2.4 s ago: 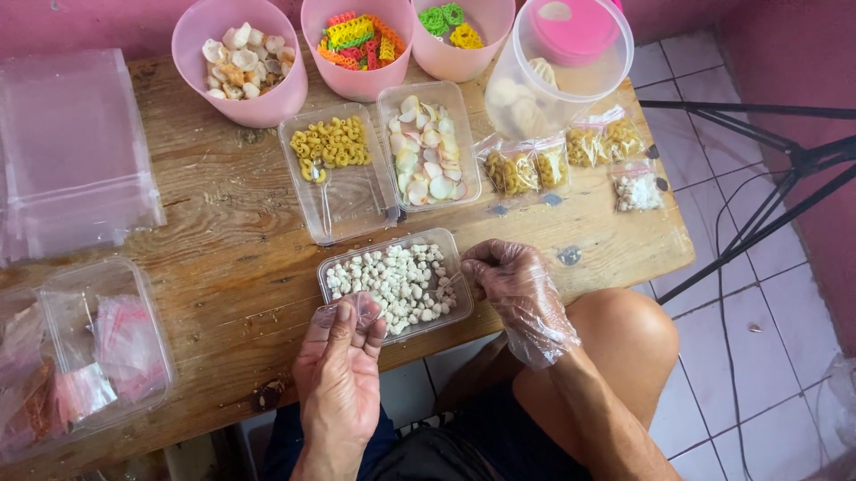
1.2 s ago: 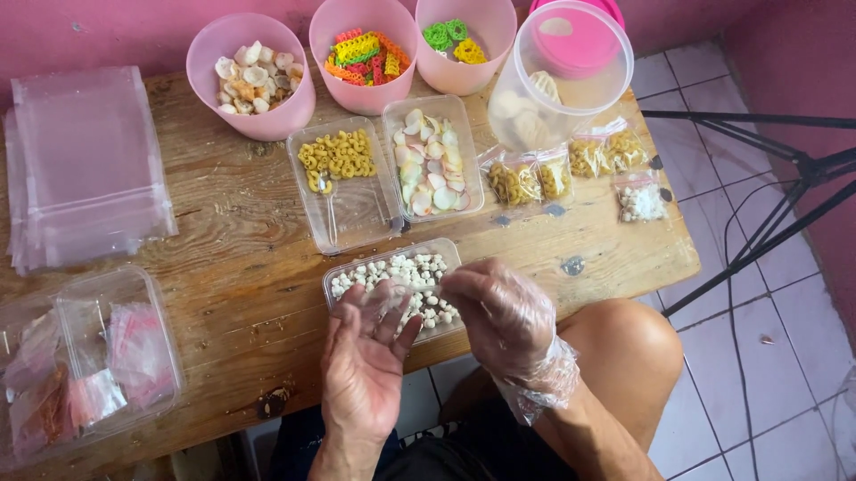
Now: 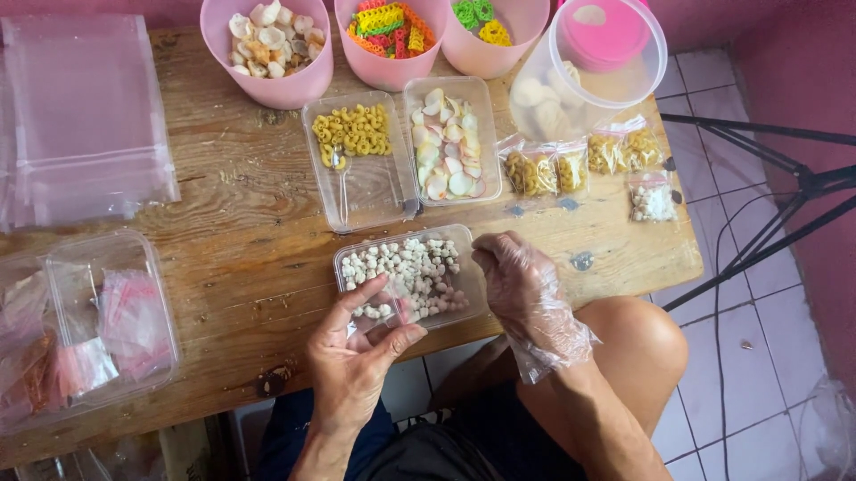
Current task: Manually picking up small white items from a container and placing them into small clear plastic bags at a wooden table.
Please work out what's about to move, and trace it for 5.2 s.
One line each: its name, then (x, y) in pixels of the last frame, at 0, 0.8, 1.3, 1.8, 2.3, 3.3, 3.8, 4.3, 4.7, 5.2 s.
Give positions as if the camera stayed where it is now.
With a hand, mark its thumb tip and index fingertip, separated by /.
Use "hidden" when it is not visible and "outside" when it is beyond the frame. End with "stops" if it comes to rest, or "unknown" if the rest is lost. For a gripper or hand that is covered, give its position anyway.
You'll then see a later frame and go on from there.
small clear zip bag: (377, 311) (375, 307) (392, 306) (407, 293) (415, 290) (434, 293) (421, 289) (387, 290) stops
small metal spoon: (461, 265) (469, 272) (461, 269) (460, 269) (455, 277) (462, 279) (473, 276) (445, 268) (457, 275) (459, 282)
left hand: (420, 336)/(384, 282) (415, 322)/(385, 282) (439, 318)/(407, 277) (454, 309)/(418, 265) (460, 303)/(422, 259) (446, 302)/(437, 270) (422, 293)/(419, 267) (424, 318)/(391, 263) (416, 316)/(380, 268) (419, 306)/(392, 267)
right hand: (475, 252)/(474, 250) (493, 245)/(491, 250) (490, 239)/(487, 241) (492, 249)/(490, 245) (470, 271)/(479, 264) (486, 275)/(489, 270) (514, 275)/(516, 272) (464, 253)/(441, 251) (473, 254)/(470, 256) (472, 262)/(470, 275)

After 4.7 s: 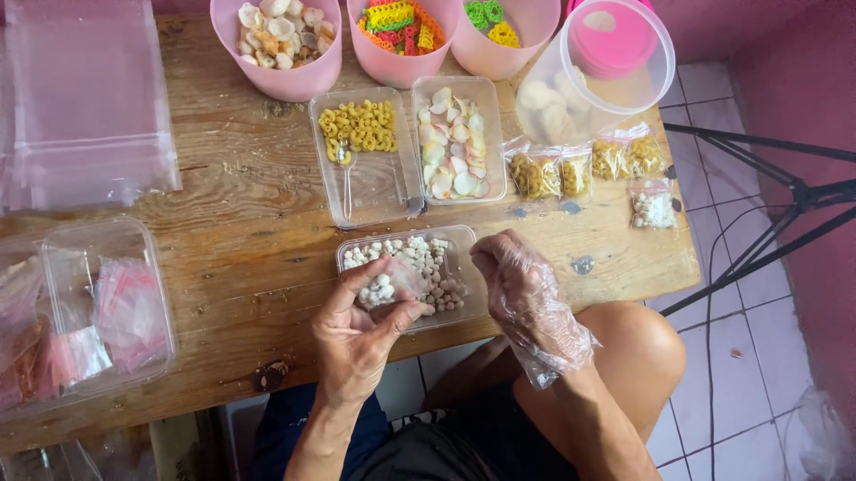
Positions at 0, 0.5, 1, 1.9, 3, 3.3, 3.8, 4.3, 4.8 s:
small clear zip bag: (388, 286) (392, 287) (404, 288) (402, 286) (408, 287) (415, 288) (414, 286) (425, 287) (472, 316)
small metal spoon: (461, 274) (463, 281) (474, 276) (471, 267) (483, 272) (480, 265) (475, 269) (482, 263) (482, 263)
left hand: (420, 313)/(386, 264) (423, 304)/(398, 264) (422, 299)/(406, 269) (432, 316)/(402, 261) (440, 306)/(411, 257) (444, 304)/(418, 258) (442, 308)/(419, 262) (440, 305)/(424, 267) (419, 318)/(376, 243)
right hand: (478, 254)/(475, 255) (477, 261)/(474, 274) (495, 254)/(496, 263) (514, 246)/(514, 251) (513, 240)/(518, 258) (530, 235)/(528, 248) (504, 272)/(510, 269) (477, 265)/(491, 255) (514, 322)/(519, 311)

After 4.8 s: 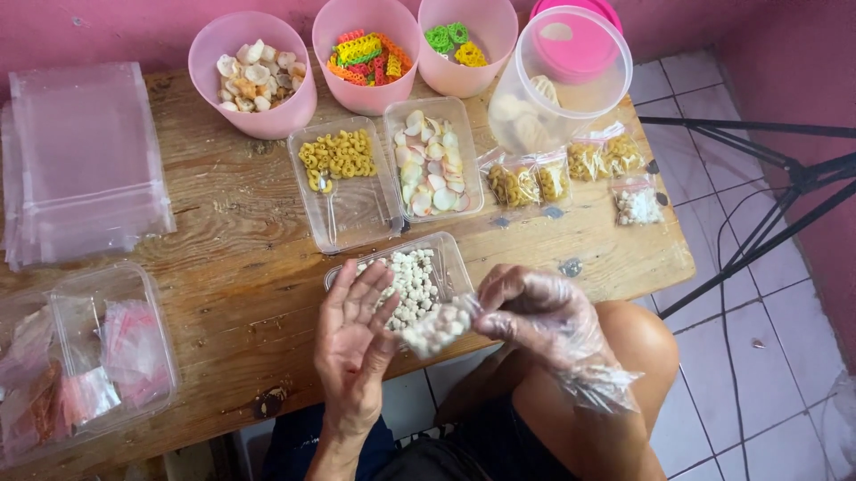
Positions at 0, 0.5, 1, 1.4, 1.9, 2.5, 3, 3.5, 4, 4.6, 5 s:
small clear zip bag: (437, 327) (421, 328) (414, 317) (413, 318) (418, 318) (410, 323) (410, 321) (413, 327) (415, 329) (418, 329) (414, 336)
left hand: (389, 334)/(349, 264) (448, 353)/(434, 293) (429, 330)/(411, 300) (427, 328)/(410, 303) (434, 337)/(419, 297) (429, 336)/(411, 298) (429, 333)/(412, 298) (413, 326)/(408, 303) (404, 319)/(390, 296) (414, 322)/(399, 294) (403, 319)/(391, 294)
right hand: (478, 330)/(484, 319) (441, 318)/(447, 320) (432, 313)/(436, 295) (425, 311)/(425, 300) (434, 306)/(439, 295) (421, 315)/(416, 311) (431, 306)/(431, 299) (422, 313)/(425, 306) stops

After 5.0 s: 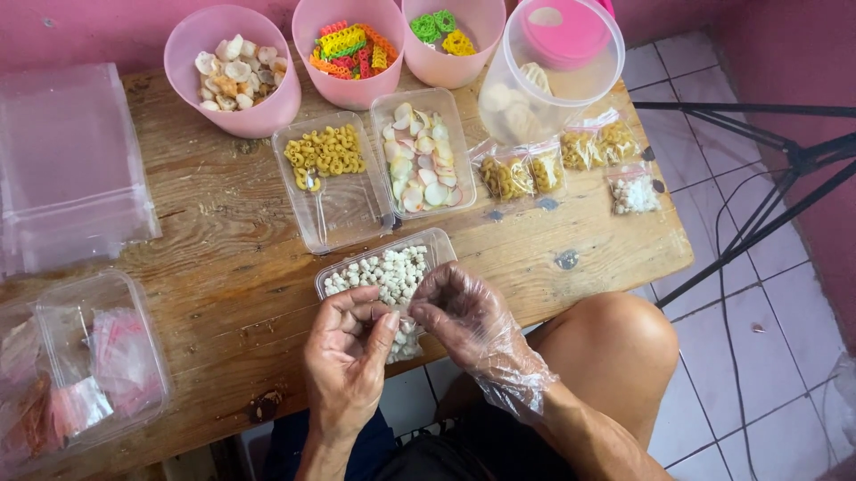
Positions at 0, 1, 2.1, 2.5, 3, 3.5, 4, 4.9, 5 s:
small clear zip bag: (404, 337) (411, 339) (400, 327) (401, 327) (410, 327) (410, 352) (549, 257) (452, 361) (453, 361)
left hand: (393, 320)/(379, 294) (397, 323)/(378, 306) (389, 317)/(358, 294) (376, 316)/(363, 292) (410, 338)/(390, 299) (408, 330)/(391, 303) (366, 328)/(327, 292) (437, 369)/(415, 333) (440, 370)/(419, 333)
right hand: (411, 309)/(417, 308) (422, 306)/(430, 293) (410, 332)/(427, 320) (420, 343)/(432, 322) (423, 339)/(435, 325) (423, 375)/(433, 353) (533, 248)/(549, 271) (471, 357)/(481, 354) (470, 354)/(483, 355)

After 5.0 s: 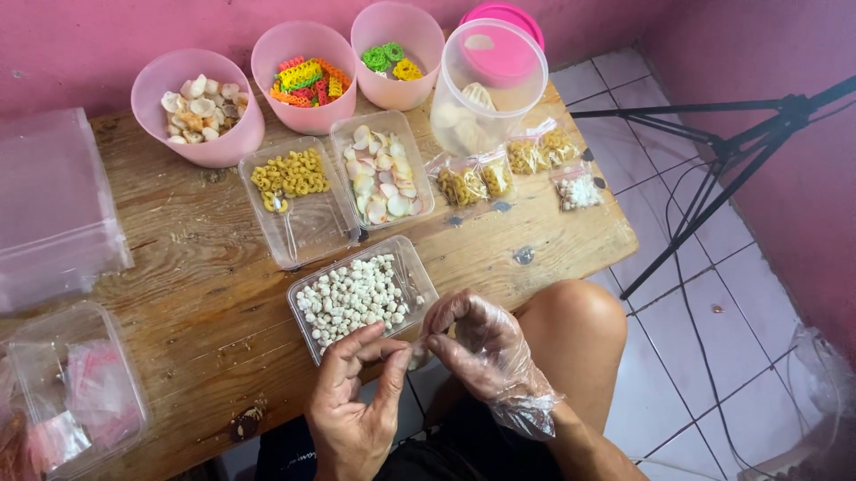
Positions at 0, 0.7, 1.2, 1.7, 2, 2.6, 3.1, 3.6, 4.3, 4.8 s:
small clear zip bag: (419, 353) (433, 319) (560, 190) (559, 197) stops
left hand: (406, 360)/(383, 328) (419, 373)/(370, 310) (340, 357)/(313, 329) (285, 347)/(253, 329) (188, 353)/(172, 343) (94, 419)/(62, 392) (110, 400)/(99, 384) (76, 405)/(66, 392) (100, 389)/(50, 368) (100, 388)/(98, 391)
right hand: (428, 338)/(439, 338) (430, 333)/(452, 316) (560, 183)/(574, 175) (466, 236)/(469, 224) (416, 267)/(423, 247) (418, 274)/(427, 250) (419, 277)/(426, 254) (420, 279)/(428, 254) (420, 284)/(426, 256) (419, 287)/(426, 256)

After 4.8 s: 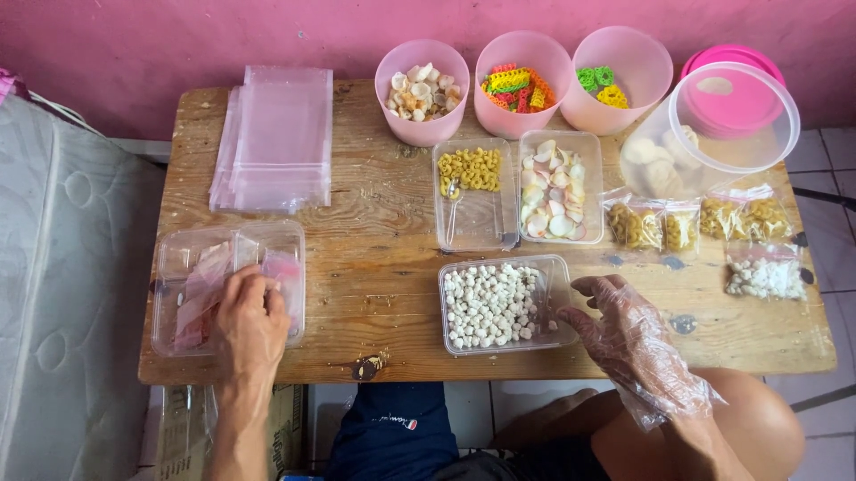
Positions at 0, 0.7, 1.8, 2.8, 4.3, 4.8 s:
small clear zip bag: (267, 274) (216, 283) (440, 312) (482, 325) (490, 317) (487, 320)
left hand: (277, 289)/(275, 292) (210, 302)/(187, 291) (441, 326)/(445, 325) (489, 323)/(469, 311) (506, 330)/(495, 325) (504, 336)/(463, 298)
right hand: (561, 311)/(576, 283) (574, 305)/(593, 278) (570, 292)/(578, 280) (518, 333)/(524, 327) (519, 333)/(535, 325) (523, 326)/(535, 327)

